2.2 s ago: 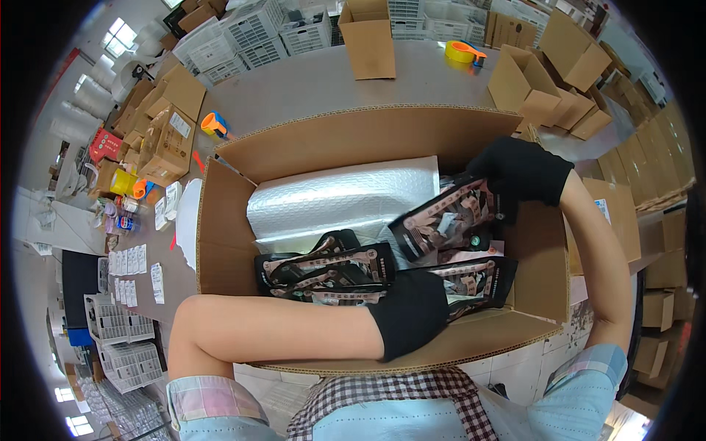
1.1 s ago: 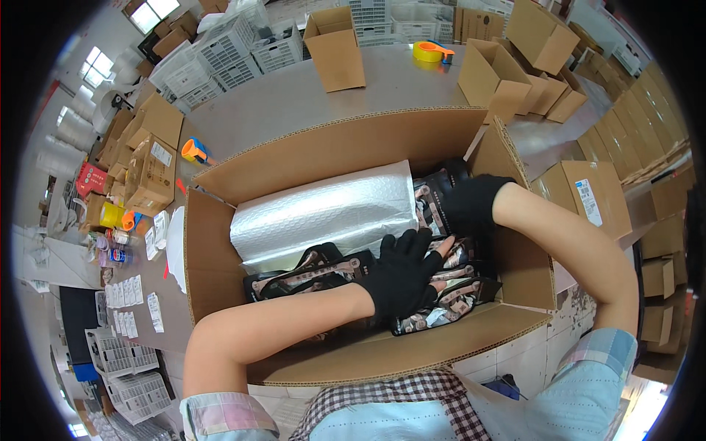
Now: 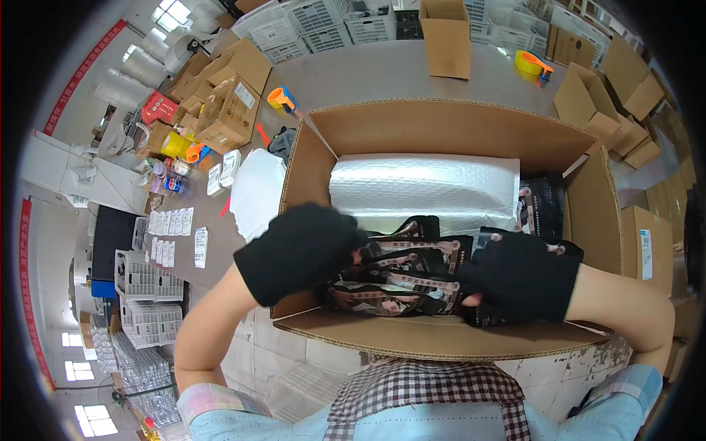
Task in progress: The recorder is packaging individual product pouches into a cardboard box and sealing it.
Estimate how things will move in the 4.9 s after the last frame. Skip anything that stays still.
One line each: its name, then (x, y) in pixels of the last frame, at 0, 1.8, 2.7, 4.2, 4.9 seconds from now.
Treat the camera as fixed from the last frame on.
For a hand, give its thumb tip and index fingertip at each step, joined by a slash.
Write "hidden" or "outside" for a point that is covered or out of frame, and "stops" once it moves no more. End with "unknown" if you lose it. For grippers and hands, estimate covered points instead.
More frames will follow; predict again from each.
left hand: (357, 260)/(355, 249) (329, 315)/(319, 307) stops
right hand: (473, 301)/(484, 280) (444, 302)/(427, 277) (433, 325)/(410, 303) (445, 260)/(442, 213) (439, 265)/(446, 250)

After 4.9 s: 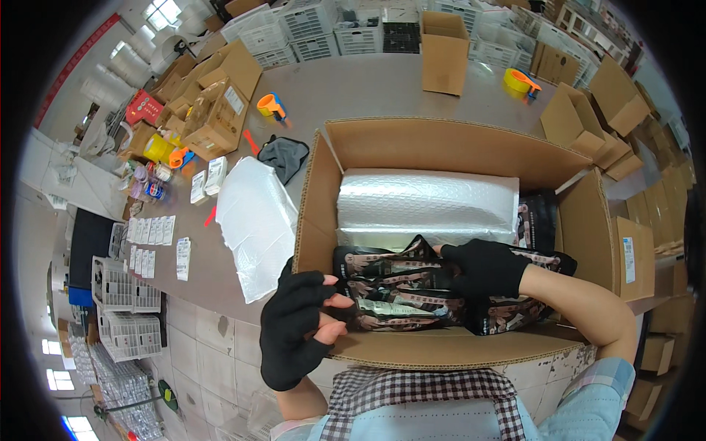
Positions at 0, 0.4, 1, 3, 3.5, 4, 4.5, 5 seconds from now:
white bubble wrap sheet: (256, 226) (256, 226) (256, 226) (256, 226) (259, 228) (255, 209) outside (529, 55)
left hand: (345, 332)/(339, 323) (336, 330)/(329, 325) (333, 327)/(325, 327) (240, 264)/(231, 260) (308, 271)/(283, 250) (302, 242)/(303, 225) unknown
right hand: (443, 278)/(446, 263) (532, 288)/(527, 275) (547, 319)/(546, 294) (623, 233)/(622, 221) (630, 264)/(626, 252) (633, 267)/(631, 259) unknown

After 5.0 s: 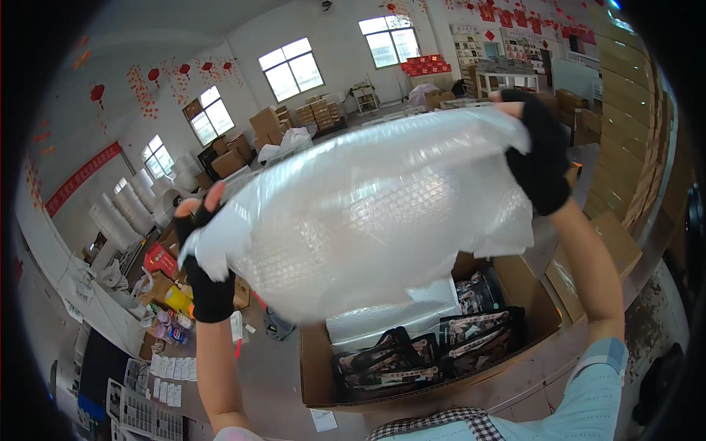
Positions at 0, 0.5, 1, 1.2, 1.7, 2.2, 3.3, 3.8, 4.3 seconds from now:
white bubble wrap sheet: (364, 215) (409, 336) (423, 333) (420, 334) (429, 325) (409, 331) (410, 339) (390, 347) (402, 355)
large cardboard box: (425, 329) (425, 329) (425, 329) (425, 329) (425, 329) (425, 329) (426, 327) (409, 343) (405, 352)
left hand: (213, 225)/(196, 193) (354, 378)/(366, 370) (350, 374)/(363, 369) (345, 380)/(355, 374) (350, 383)/(357, 382) (337, 377)/(358, 378) (474, 376)/(495, 327) (445, 364)/(448, 327) (375, 358)/(370, 326)
right hand: (500, 130)/(497, 107) (507, 342)/(502, 338) (502, 299)/(497, 295) (451, 305)/(450, 309) (470, 276)/(454, 250) (472, 293)/(461, 282) (547, 284)/(523, 268) (473, 349)/(465, 311) (478, 352)/(464, 317)

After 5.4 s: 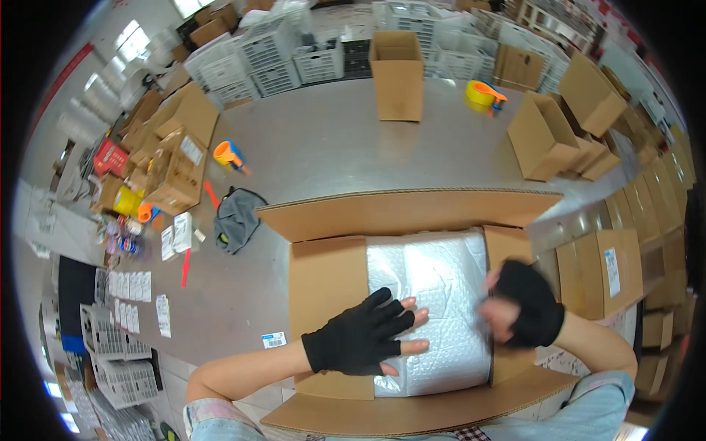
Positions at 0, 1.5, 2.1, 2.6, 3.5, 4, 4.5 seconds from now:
large cardboard box: (408, 309) (417, 290) (419, 285) (389, 302) (419, 319) (414, 315) (413, 318)
left hand: (401, 373)/(427, 340) (476, 292)/(499, 270) (432, 374)/(455, 342) (442, 344)/(439, 321) (403, 248)/(394, 259) (403, 246)/(393, 255) (413, 244)/(402, 251)
right hand: (492, 325)/(488, 309) (438, 350)/(468, 332) (455, 114)/(448, 113) (389, 234)/(406, 249) (407, 246)/(419, 253) (408, 246)/(421, 254) (420, 247)/(428, 253)

